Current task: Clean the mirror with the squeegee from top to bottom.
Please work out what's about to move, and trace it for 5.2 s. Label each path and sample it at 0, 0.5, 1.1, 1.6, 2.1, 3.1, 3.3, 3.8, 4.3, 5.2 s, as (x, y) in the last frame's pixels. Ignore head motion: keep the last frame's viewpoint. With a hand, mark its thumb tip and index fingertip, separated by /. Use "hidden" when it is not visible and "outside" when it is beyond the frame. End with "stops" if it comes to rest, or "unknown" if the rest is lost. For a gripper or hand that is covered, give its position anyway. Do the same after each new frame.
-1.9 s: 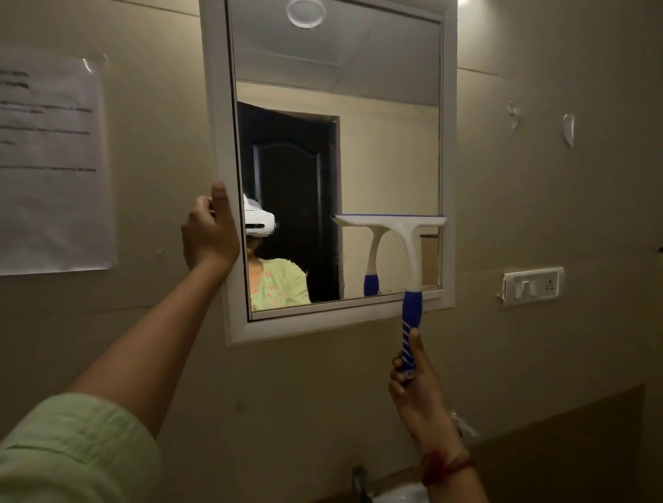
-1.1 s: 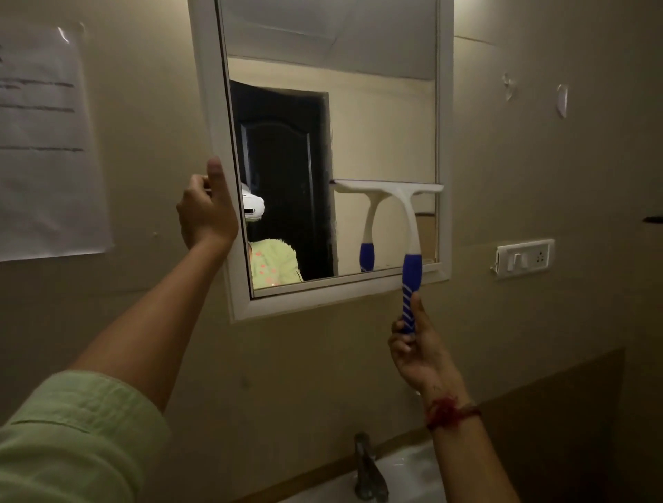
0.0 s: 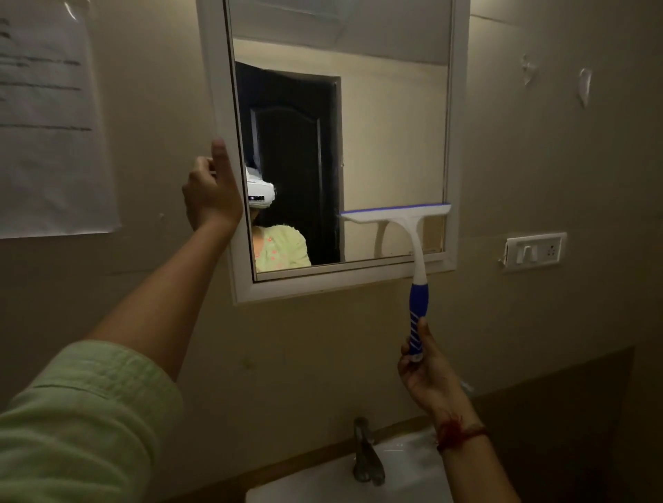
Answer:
white squeegee with blue handle: (420, 270) (421, 287) (418, 295) (416, 309) (415, 308) (413, 309) (411, 310) (424, 280) (396, 60) outside
right hand: (418, 322)/(404, 326) (423, 339)/(410, 350) (418, 347)/(403, 356) (419, 360)/(404, 370) (416, 360)/(402, 369) (415, 363)/(399, 370) (410, 365)/(394, 375) (419, 338)/(397, 343) (387, 145)/(371, 147) (326, 60)/(314, 63)

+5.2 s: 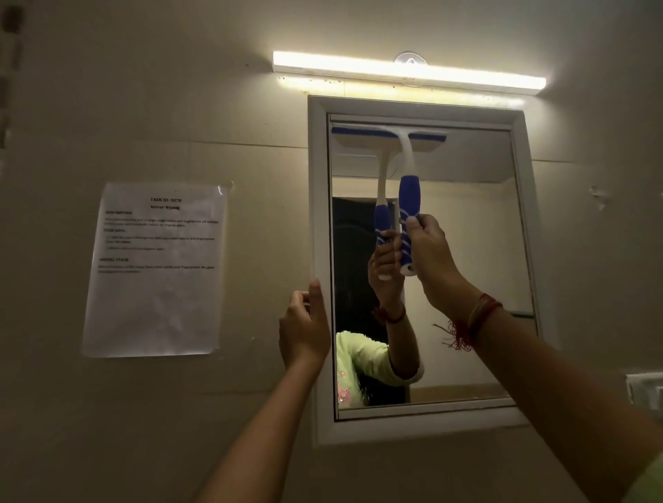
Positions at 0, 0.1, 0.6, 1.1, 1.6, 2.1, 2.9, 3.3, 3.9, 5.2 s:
white squeegee with blue handle: (409, 174) (407, 174) (410, 171) (408, 177) (407, 194) (408, 212) (413, 269) (411, 292) (414, 331) (417, 419)
right hand: (412, 218)/(399, 218) (412, 214)/(400, 213) (413, 213)/(390, 225) (409, 213)/(389, 230) (405, 234)/(382, 253) (407, 256)/(382, 273) (412, 321)/(382, 335) (411, 344)/(382, 354) (419, 394)/(392, 410) (417, 498)/outside

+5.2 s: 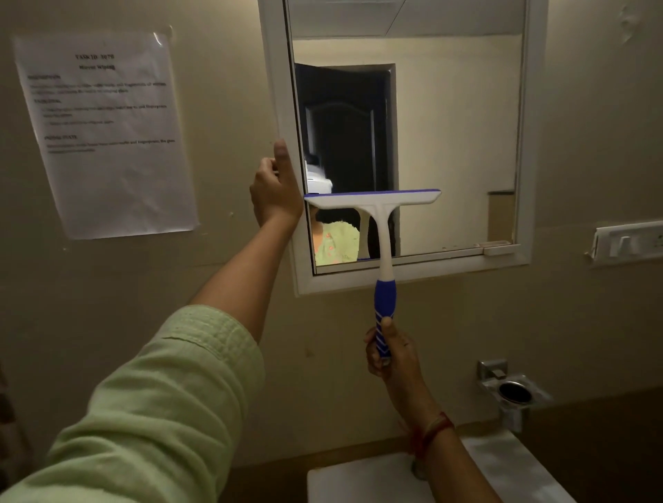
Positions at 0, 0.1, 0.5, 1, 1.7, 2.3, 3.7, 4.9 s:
white squeegee with blue handle: (385, 267) (386, 276) (389, 291) (389, 316) (394, 328) (443, 231) outside (458, 83)
right hand: (380, 321)/(364, 342) (380, 330)/(363, 351) (383, 342)/(369, 367) (384, 371)/(371, 392) (394, 381)/(382, 405) (434, 292)/(414, 316) (469, 19)/(442, 58) (461, 137)/(436, 174)

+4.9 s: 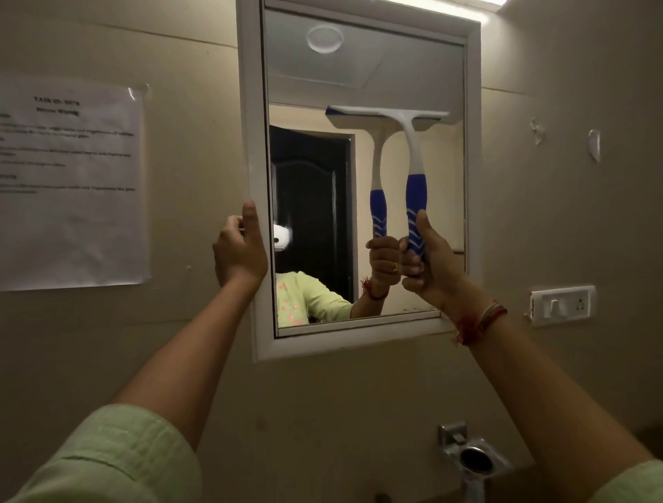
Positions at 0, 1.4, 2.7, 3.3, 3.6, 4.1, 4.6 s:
white squeegee with blue handle: (415, 167) (415, 302) (412, 383) (460, 216) (445, 108) (462, 86) (448, 78)
right hand: (419, 211)/(399, 244) (421, 354)/(402, 383) (420, 437)/(409, 471) (460, 277)/(435, 310) (449, 162)/(431, 203) (464, 131)/(447, 170) (453, 124)/(434, 161)

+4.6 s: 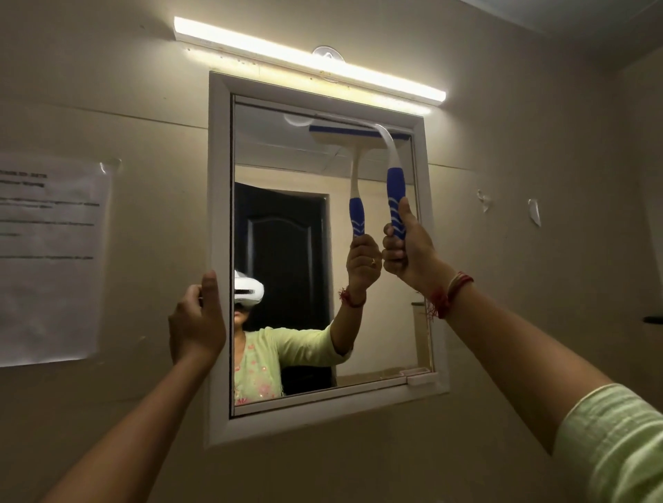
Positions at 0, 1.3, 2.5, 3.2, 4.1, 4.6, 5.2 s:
white squeegee with blue handle: (395, 165) (397, 227) (405, 342) (408, 407) (409, 449) (413, 454) (415, 423)
right hand: (403, 202)/(388, 234) (402, 264)/(393, 307) (415, 393)/(398, 430) (416, 469)/outside outside outside (423, 490)/outside

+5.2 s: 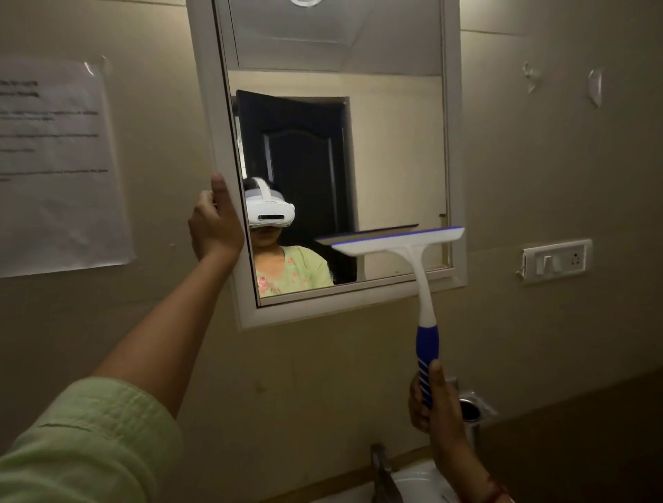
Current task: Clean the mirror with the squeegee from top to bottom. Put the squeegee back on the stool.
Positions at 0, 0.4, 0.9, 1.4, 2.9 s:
white squeegee with blue handle: (427, 310) (426, 278) (395, 319) (315, 469) outside
left hand: (213, 178)/(228, 210) (208, 177)/(223, 208) (202, 289)/(208, 298) outside outside
right hand: (431, 361)/(415, 396) (453, 346)/(426, 378) (456, 372)/(444, 421) (385, 497)/outside outside

